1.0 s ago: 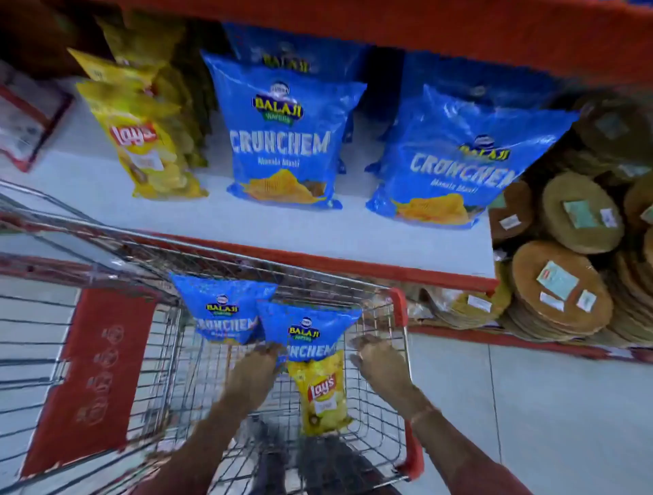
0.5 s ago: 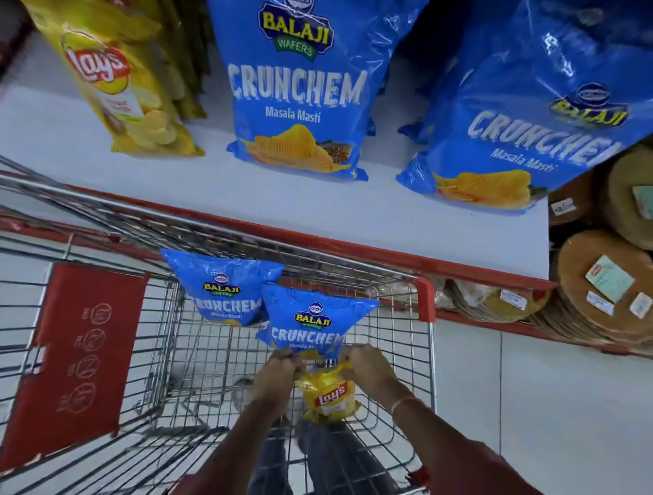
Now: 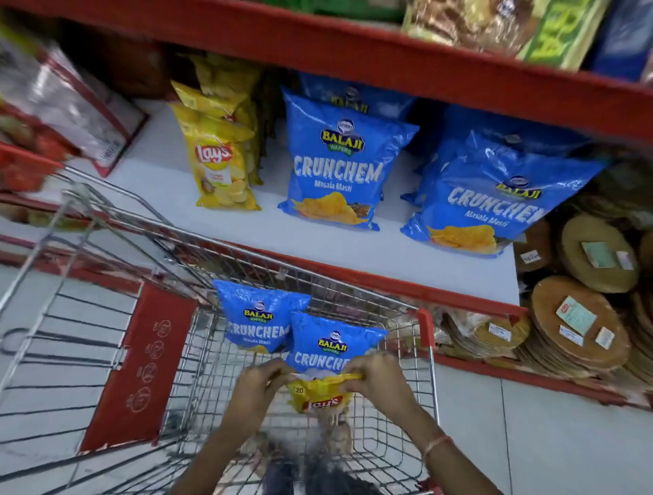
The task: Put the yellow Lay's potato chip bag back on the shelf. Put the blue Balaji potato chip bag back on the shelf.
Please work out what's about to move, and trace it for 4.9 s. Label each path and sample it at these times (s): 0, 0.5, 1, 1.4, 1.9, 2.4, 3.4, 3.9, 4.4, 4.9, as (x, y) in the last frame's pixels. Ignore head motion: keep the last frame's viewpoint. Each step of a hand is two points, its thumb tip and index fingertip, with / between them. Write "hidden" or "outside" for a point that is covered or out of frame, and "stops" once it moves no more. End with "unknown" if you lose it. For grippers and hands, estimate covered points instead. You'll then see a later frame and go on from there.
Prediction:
yellow Lay's chip bag: (320, 394) (244, 259) (227, 197) stops
blue Balaji Crunchem chip bag: (332, 350) (332, 350) (332, 350) (332, 350) (325, 356) (318, 357) (341, 223) (350, 222) stops
blue Balaji Crunchem chip bag: (257, 318) (257, 318) (257, 318) (257, 318) (257, 318) (257, 318) (257, 318) (261, 320) (263, 338) (312, 325)
left hand: (296, 378)/(293, 380) (199, 229)/(199, 227) (184, 154)/(184, 144) (201, 253)/(202, 248) (288, 320)/(296, 300) (263, 328)/(271, 326) (278, 176)/(276, 150) (231, 309)/(235, 280) (219, 328)/(221, 321) (267, 301)/(269, 295)
right hand: (339, 391)/(339, 378) (276, 244)/(282, 236) (245, 169)/(251, 158) (258, 244)/(261, 240) (338, 343)/(342, 329) (356, 375)/(350, 359) (386, 184)/(387, 167) (295, 319)/(291, 295) (304, 320)/(302, 322) (394, 315)/(380, 301)

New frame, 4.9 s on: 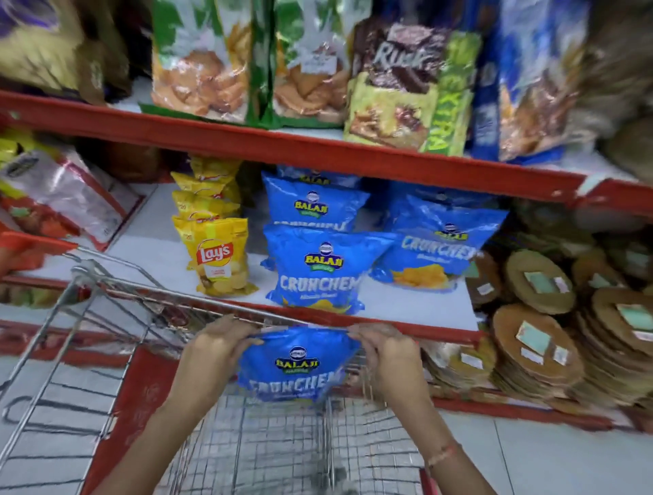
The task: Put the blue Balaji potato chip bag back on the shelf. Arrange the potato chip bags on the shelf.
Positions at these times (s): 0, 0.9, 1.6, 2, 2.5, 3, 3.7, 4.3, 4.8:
yellow Lay's chip bag: (217, 256) (217, 256) (217, 256) (215, 260) (191, 256) stops
blue Balaji Crunchem chip bag: (321, 270) (321, 270) (321, 270) (321, 270) (321, 270) (314, 274) (292, 271) stops
blue Balaji Crunchem chip bag: (296, 365) (453, 291) (455, 288) (455, 288) (455, 288) (455, 288) (455, 288) (445, 290) (429, 287)
left hand: (255, 341)/(256, 337) (408, 255)/(427, 239) (183, 214)/(190, 199) (134, 251)/(156, 235) (166, 226)/(157, 208) (277, 234)/(273, 206) (243, 233)/(241, 224) (413, 251)/(404, 216) (388, 235)/(396, 231)
right hand: (363, 343)/(350, 332) (526, 260)/(521, 256) (270, 221)/(276, 215) (248, 243)/(249, 249) (207, 223)/(220, 202) (310, 229)/(339, 210) (336, 236)/(340, 220) (475, 258)/(488, 250) (512, 281)/(500, 269)

